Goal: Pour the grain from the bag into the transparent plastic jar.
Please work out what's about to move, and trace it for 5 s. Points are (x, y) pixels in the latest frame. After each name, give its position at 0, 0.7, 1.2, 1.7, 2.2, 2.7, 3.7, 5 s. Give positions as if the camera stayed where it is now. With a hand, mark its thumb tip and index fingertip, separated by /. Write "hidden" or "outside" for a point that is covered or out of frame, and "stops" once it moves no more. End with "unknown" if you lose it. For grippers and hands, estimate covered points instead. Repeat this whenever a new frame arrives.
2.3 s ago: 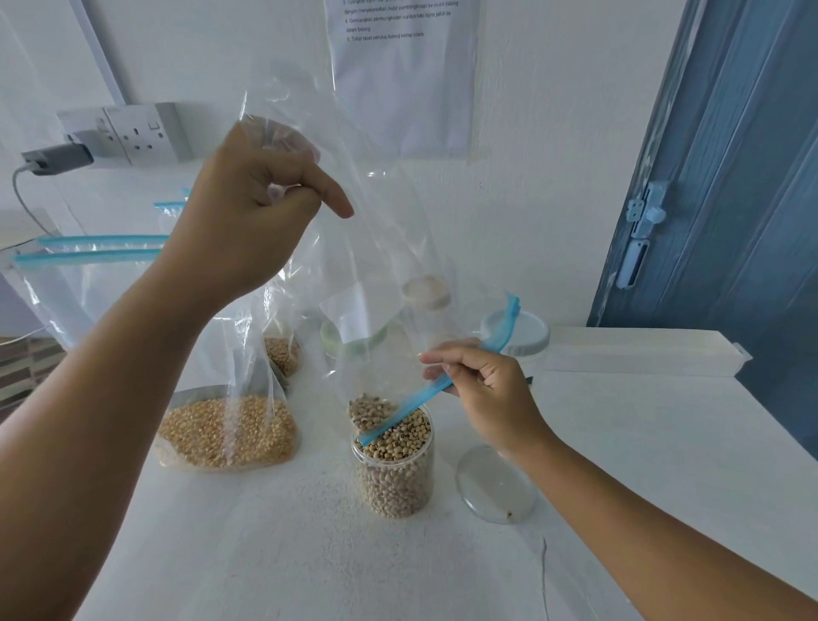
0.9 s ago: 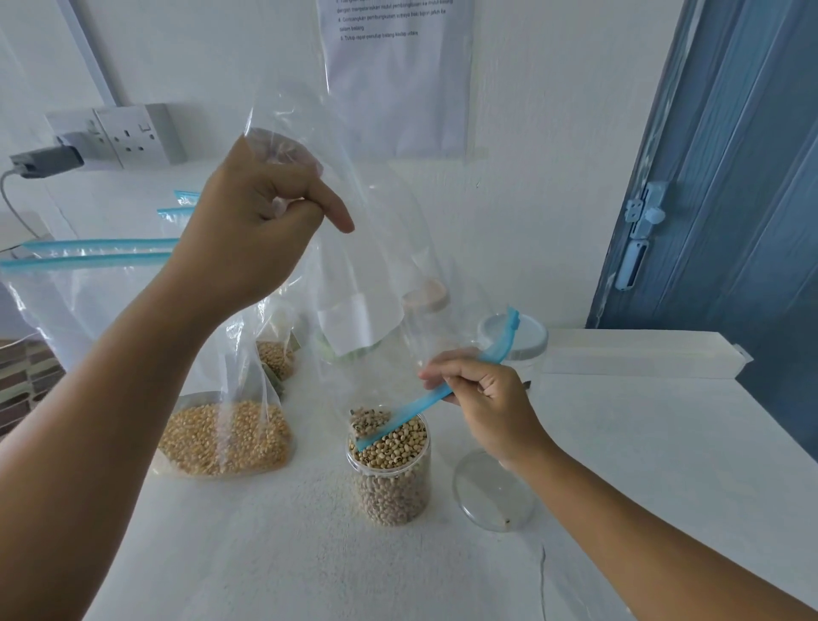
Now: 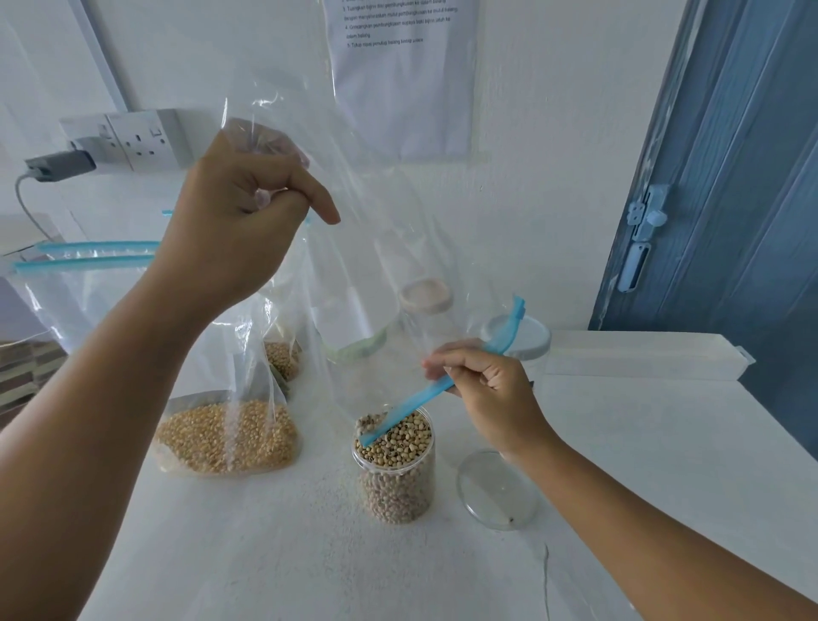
clear zip bag with blue seal: (368, 275) (373, 273) (374, 267) (377, 279) (375, 276) (380, 276) (367, 292) (367, 295)
left hand: (287, 200)/(339, 204) (292, 193)/(344, 196) (289, 181)/(346, 186) (293, 213)/(348, 220) (282, 197)/(333, 202) (298, 207)/(348, 212) (275, 294)/(298, 269) (291, 329)/(303, 329)

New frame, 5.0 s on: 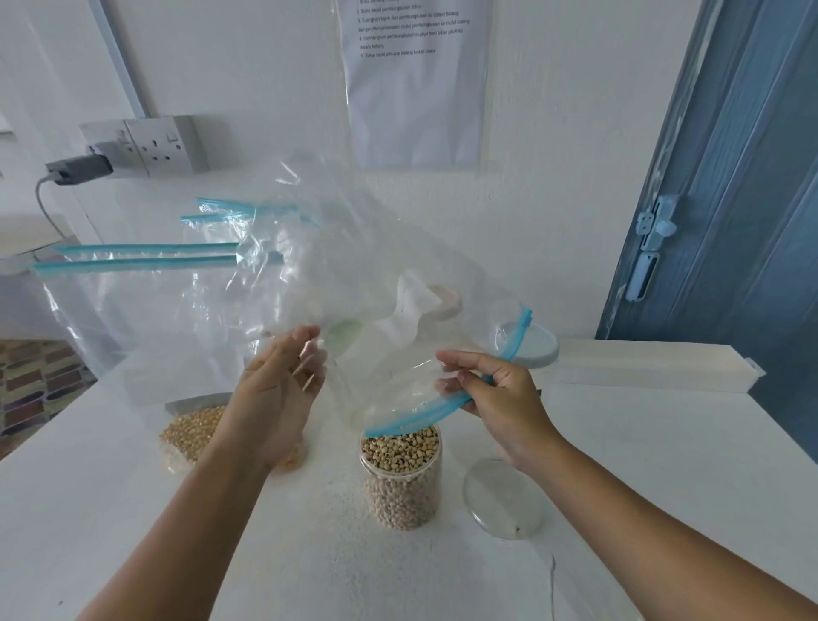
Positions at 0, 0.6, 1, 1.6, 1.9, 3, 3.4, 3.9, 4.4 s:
clear zip bag with blue seal: (377, 301) (376, 294) (388, 283) (398, 277) (398, 276) (384, 268) (390, 270) (387, 270) (383, 236)
left hand: (302, 333)/(314, 333) (307, 317)/(303, 305) (319, 296)/(319, 279) (313, 287)/(317, 268) (297, 267)/(297, 245) (319, 357)/(334, 332) (367, 362)/(369, 352) (359, 363)/(365, 355) (357, 345)/(363, 341)
right hand: (461, 373)/(442, 354) (458, 368)/(438, 351) (460, 380)/(444, 365) (462, 372)/(447, 357) (461, 369)/(449, 355) (456, 365)/(445, 351) (451, 362)/(444, 349) (454, 365)/(447, 354) (453, 352)/(444, 339)

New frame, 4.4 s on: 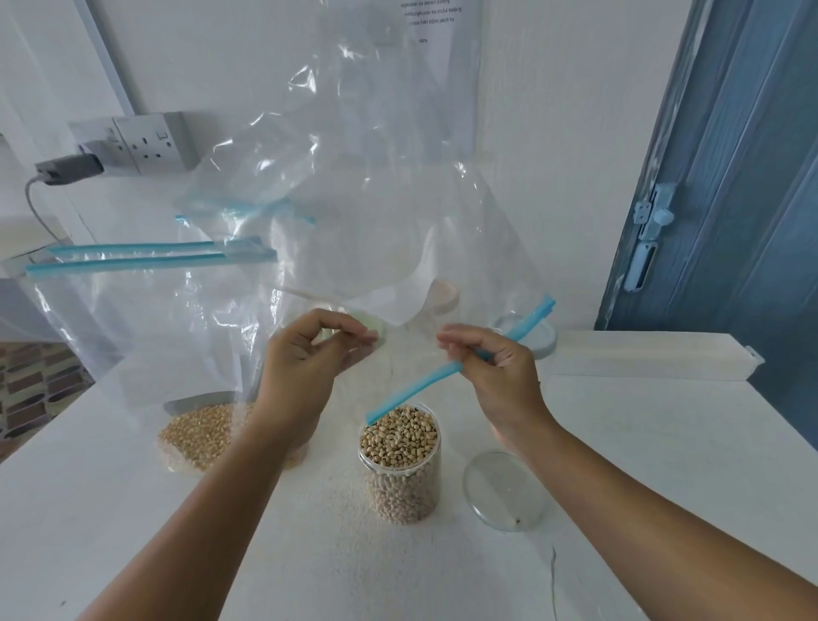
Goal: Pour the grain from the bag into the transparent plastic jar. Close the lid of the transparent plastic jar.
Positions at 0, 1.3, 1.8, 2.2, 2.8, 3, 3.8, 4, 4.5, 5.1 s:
clear zip bag with blue seal: (377, 230) (354, 274) (353, 282) (415, 295) (742, 320) (794, 347) (753, 420) (733, 436) (742, 488) (747, 516)
left hand: (352, 341)/(359, 337) (327, 305)/(346, 336) (317, 303)/(340, 335) (373, 320)/(400, 364) outside outside (697, 305)/(702, 299) (667, 311)/(674, 302) (628, 371)/(641, 366) (618, 364)/(628, 346)
right hand: (450, 346)/(440, 333) (453, 352)/(438, 338) (453, 349)/(434, 335) (523, 332)/(500, 317) outside outside outside outside (784, 418)/(768, 406) (750, 434)/(725, 425)

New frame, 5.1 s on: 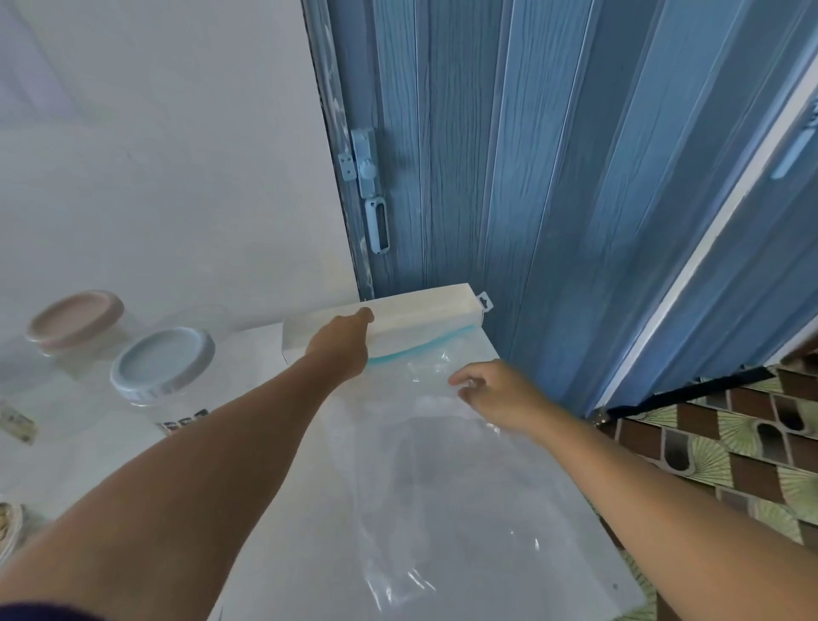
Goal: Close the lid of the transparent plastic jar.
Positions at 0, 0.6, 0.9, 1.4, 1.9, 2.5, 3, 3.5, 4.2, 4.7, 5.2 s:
clear zip bag with blue seal: (460, 474) (447, 441) (432, 440) (416, 470) (403, 479) (418, 472) stops
transparent round jar lid: (194, 549) (194, 549) (194, 549) (194, 549) (194, 549) (194, 549) (177, 549) (151, 529) outside outside outside
transparent plastic jar of grain: (8, 531) (8, 531) (8, 531) (8, 531) (8, 531) (8, 531) (5, 586) (18, 578) (28, 571) stops
left hand: (352, 343)/(368, 318) (361, 336)/(379, 315) (361, 348)/(378, 322) (360, 354)/(374, 330) (359, 363)/(361, 314) (73, 504)/(44, 441) outside outside outside outside outside
right hand: (464, 390)/(446, 386) (439, 366)/(436, 356) (403, 357)/(403, 350) (371, 484)/(368, 417) (367, 483)/(368, 414) (170, 595)/(192, 483) outside/(171, 492) (109, 611)/(151, 452) outside outside (27, 509)/outside

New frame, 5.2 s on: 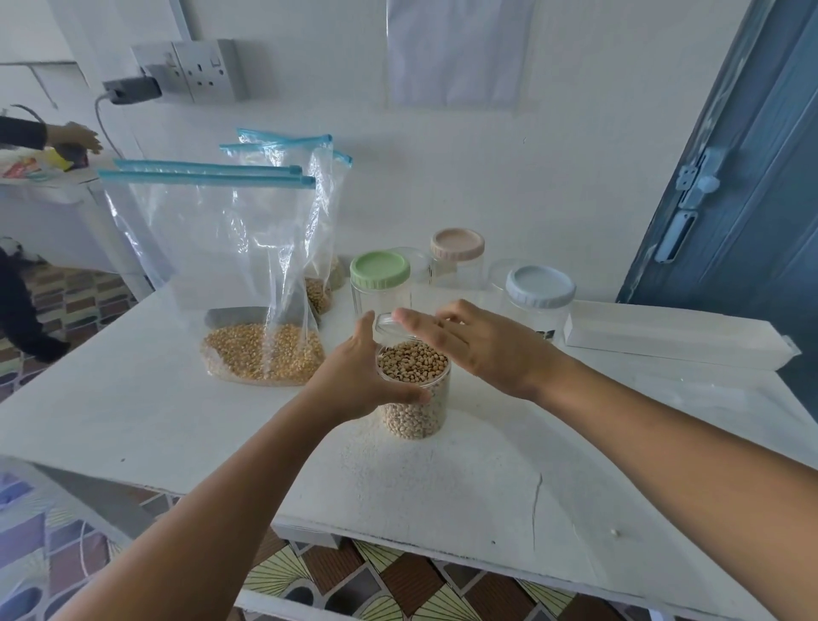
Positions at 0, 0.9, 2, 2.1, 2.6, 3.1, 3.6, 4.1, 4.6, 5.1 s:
transparent round jar lid: (406, 327) (505, 386) (520, 416) (520, 416) (520, 416) (520, 416) (512, 412) (508, 356) (440, 349) (441, 351)
transparent plastic jar of grain: (414, 393) (412, 391) (442, 390) (442, 391) (446, 392) (446, 390) (444, 388) (444, 386) (446, 392) (440, 396)
single loose grain: (616, 533) hidden (620, 541) (616, 535) (505, 358) hidden hidden hidden hidden hidden
left hand: (434, 399)/(376, 309) (433, 401)/(396, 332) (480, 403)/(435, 337) (482, 406)/(435, 336) (468, 399)/(432, 331) (456, 393)/(428, 329) (458, 398)/(431, 334) (454, 395)/(433, 333) (442, 412)/(434, 333) (448, 408)/(439, 342)
right hand: (460, 348)/(408, 303) (485, 414)/(539, 352) (620, 547)/(616, 523) (617, 540)/(613, 521) (509, 364)/(508, 363) (468, 324)/(465, 317) (496, 444)/(529, 373) (488, 396)/(521, 301) (426, 378)/(427, 309) (428, 383)/(416, 322)

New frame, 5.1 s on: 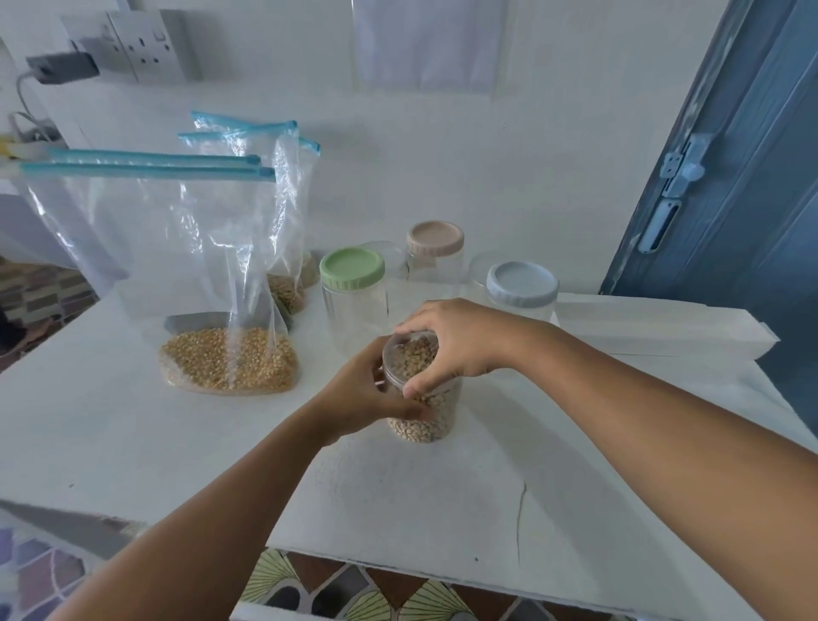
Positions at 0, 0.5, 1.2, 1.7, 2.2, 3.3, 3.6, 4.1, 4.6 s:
left hand: (427, 417)/(417, 345) (425, 420)/(416, 345) (426, 419)/(416, 341) (428, 419)/(418, 339) (427, 419)/(418, 338) (418, 416)/(415, 331) stops
right hand: (404, 394)/(392, 325) (394, 392)/(406, 324) (398, 388)/(433, 299) (388, 388)/(423, 309) (398, 384)/(425, 305) (386, 382)/(426, 310) (398, 389)/(415, 306) (400, 383)/(430, 311) (400, 367)/(426, 312)

